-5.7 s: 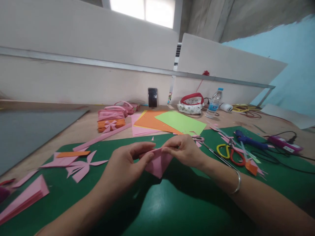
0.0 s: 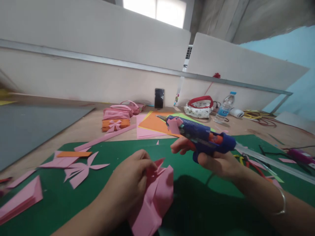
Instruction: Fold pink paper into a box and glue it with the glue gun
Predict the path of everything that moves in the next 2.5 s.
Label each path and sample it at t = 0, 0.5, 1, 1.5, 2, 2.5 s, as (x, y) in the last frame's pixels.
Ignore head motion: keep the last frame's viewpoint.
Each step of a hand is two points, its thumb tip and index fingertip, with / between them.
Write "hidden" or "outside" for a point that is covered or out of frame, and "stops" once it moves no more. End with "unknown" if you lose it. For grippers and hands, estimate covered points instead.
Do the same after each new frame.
pink folded paper box: (154, 199) (159, 199) (175, 214) (175, 218) (176, 215) (172, 210)
blue glue gun: (202, 138) (191, 161) (195, 188) (196, 197) (193, 187) (195, 182)
left hand: (148, 172)/(157, 180) (152, 184)/(162, 168) (154, 222)/(168, 186) (154, 223)/(172, 177) (153, 226)/(174, 174) (151, 226)/(171, 168)
right hand: (198, 159)/(177, 148) (205, 188)/(200, 171) (216, 217)/(205, 191) outside/(205, 199) (214, 217)/(205, 196) (209, 208)/(190, 199)

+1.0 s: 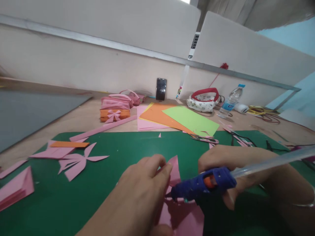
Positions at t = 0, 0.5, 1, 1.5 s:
blue glue gun: (204, 185) (205, 194) (202, 184) (206, 179)
left hand: (158, 219)/(173, 181) (158, 219)/(176, 171) (156, 222)/(179, 168) (154, 221)/(176, 163)
right hand: (233, 220)/(215, 188) outside/(213, 196) (228, 218)/(215, 194) (224, 210)/(200, 197)

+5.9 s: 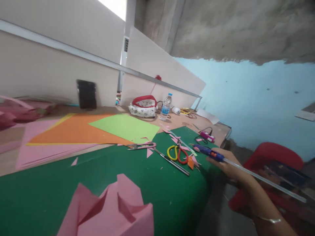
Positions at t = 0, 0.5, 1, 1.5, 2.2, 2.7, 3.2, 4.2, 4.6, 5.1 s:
blue glue gun: (209, 153) (202, 141) (109, 170) (131, 217) (123, 228) (121, 232) (137, 184) (132, 200) (124, 189) (115, 173)
small folded orange paper scrap: (191, 163) (185, 158) outside (21, 204) (39, 216) (30, 209) (22, 203) (48, 211) hidden hidden
small pink triangular paper scrap: hidden (190, 171) hidden hidden hidden hidden hidden outside hidden hidden
right hand: (208, 157)/(211, 159) (182, 154)/(184, 154) outside (110, 214)/(108, 209) (108, 215)/(106, 223) (101, 231)/(102, 232) (111, 226)/(106, 229) outside/(115, 225) outside (82, 232)/(105, 223)

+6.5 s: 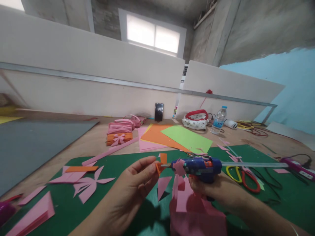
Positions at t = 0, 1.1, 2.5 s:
blue glue gun: (199, 167) (212, 156) (213, 153)
small folded orange paper scrap: (161, 163) (156, 163) (51, 112)
small pink triangular paper scrap: (163, 186) (164, 189) (85, 130)
left hand: (157, 169)/(154, 159) (155, 157)/(149, 148) (55, 111)/(51, 108)
right hand: (187, 182)/(194, 192) (194, 173)/(197, 174) (196, 163)/(201, 169)

